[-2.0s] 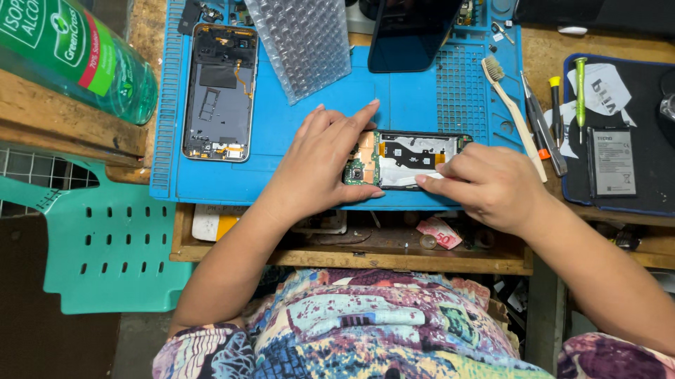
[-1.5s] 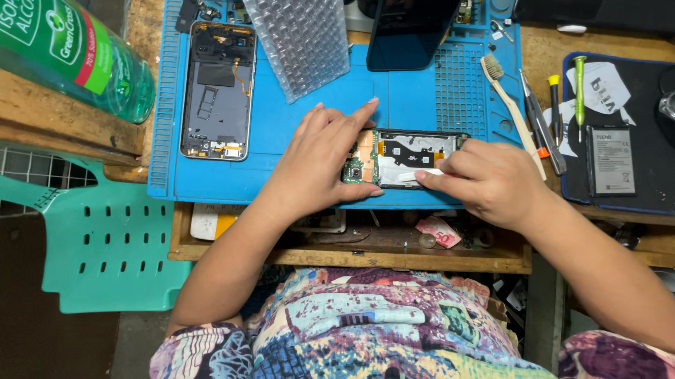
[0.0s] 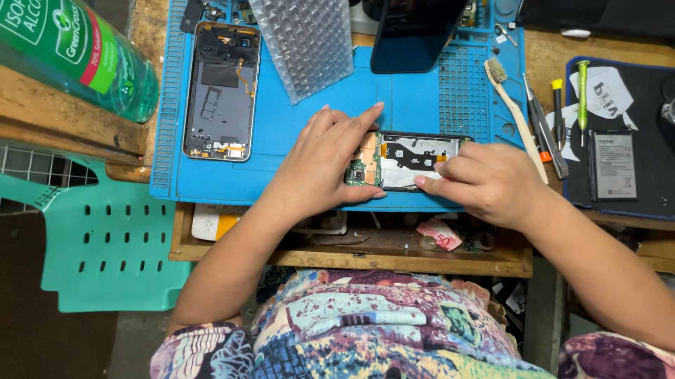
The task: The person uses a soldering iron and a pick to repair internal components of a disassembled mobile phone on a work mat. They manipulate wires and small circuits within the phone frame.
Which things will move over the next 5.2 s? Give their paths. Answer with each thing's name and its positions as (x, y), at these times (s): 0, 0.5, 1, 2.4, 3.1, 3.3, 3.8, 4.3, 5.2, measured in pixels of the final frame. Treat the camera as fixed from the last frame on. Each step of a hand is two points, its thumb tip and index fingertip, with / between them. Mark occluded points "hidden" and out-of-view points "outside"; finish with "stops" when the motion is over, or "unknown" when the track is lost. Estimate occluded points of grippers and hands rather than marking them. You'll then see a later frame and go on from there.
right hand: (450, 185)/(422, 180) (451, 182)/(424, 178) (453, 186)/(424, 180) (446, 187)/(421, 180) (441, 185)/(416, 179) (440, 189)/(415, 181) (435, 194)/(411, 180) stops

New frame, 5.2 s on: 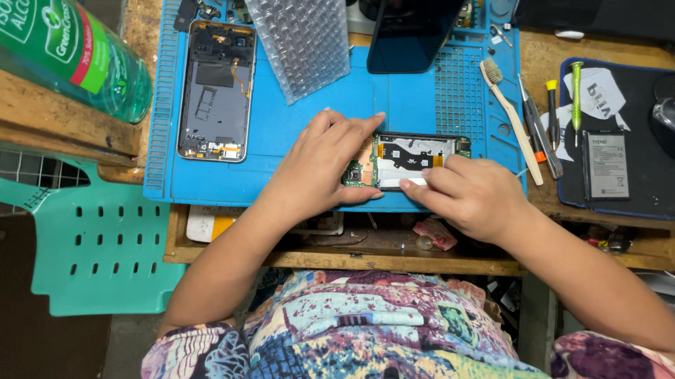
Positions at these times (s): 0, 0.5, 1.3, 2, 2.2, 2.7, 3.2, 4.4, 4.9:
thin metal pry tool: (418, 182) (422, 181) (423, 187) (419, 189) (415, 182) (413, 181) (425, 180) (413, 181) (405, 172)
right hand: (434, 198)/(409, 183) (433, 198)/(410, 183) (426, 216)/(410, 186) (425, 208)/(406, 186) (425, 206)/(407, 185) (423, 212)/(406, 184) (432, 198)/(409, 181) (417, 220)/(398, 183) (440, 188)/(411, 173)

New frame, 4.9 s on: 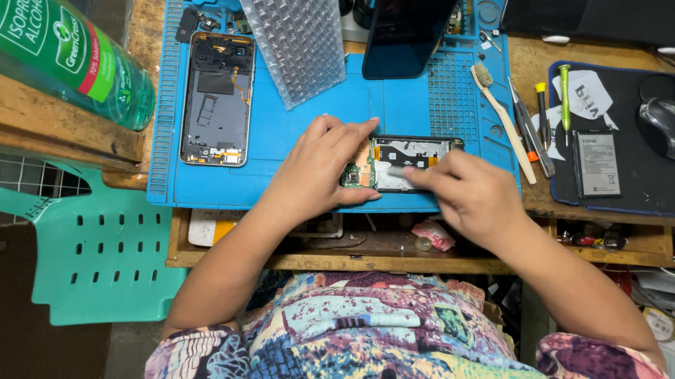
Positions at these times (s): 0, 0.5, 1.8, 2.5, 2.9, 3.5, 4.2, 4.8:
thin metal pry tool: (403, 172) (566, 183) (418, 168) (417, 168) (416, 169) (418, 176) (420, 174) (449, 175)
right hand: (437, 186)/(409, 172) (542, 174)/(538, 157) (432, 173)/(425, 162) (435, 176)/(425, 165) (436, 178)/(421, 166) (443, 184)/(424, 173) (445, 178)/(422, 170) (452, 179)/(427, 174)

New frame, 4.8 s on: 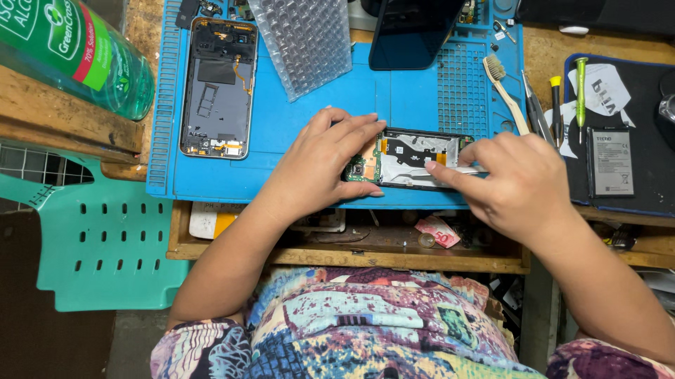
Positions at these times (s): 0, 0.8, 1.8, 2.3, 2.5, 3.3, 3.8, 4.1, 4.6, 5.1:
thin metal pry tool: (454, 171) (450, 186) (423, 172) (426, 177) (427, 186) (435, 171) (426, 171) (423, 175) (435, 181) (433, 187)
left hand: (378, 195)/(381, 122) (378, 195)/(379, 121) (377, 203)/(381, 122) (396, 175)/(390, 165) (391, 181)/(383, 176) (356, 195)/(342, 140) (370, 193)/(369, 94) (375, 195)/(374, 100) (376, 195)/(372, 102) (376, 193)/(369, 103)
right hand: (456, 174)/(431, 169) (448, 194)/(420, 170) (441, 183)/(428, 169) (439, 189)/(436, 174) (442, 194)/(440, 178) (463, 174)/(446, 168) (457, 175)/(433, 171) (447, 180)/(428, 173) (449, 194)/(427, 181) (439, 203)/(427, 185)

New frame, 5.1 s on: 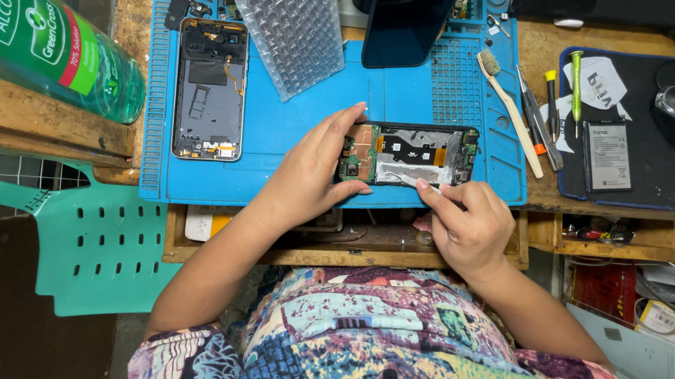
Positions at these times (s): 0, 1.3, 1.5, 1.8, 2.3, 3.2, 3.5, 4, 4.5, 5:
thin metal pry tool: (427, 187) (427, 187) (425, 190) (427, 188) (427, 190) (423, 181) (416, 183) (439, 172) (487, 173) (506, 170)
left hand: (370, 194)/(360, 104) (370, 194)/(358, 106) (368, 195)/(356, 105) (369, 194)/(358, 107) (371, 195)/(361, 107) (370, 193)/(359, 107) (366, 197)/(354, 105) (365, 201)/(370, 120) (372, 160)/(372, 158) (368, 167)/(365, 164)
right hand: (433, 203)/(421, 185) (433, 198)/(420, 184) (436, 203)/(420, 189) (433, 200)/(420, 185) (435, 200)/(422, 188) (432, 194)/(418, 180) (430, 195)/(423, 187) (442, 185)/(447, 173) (487, 186)/(499, 175) (503, 182)/(514, 175)

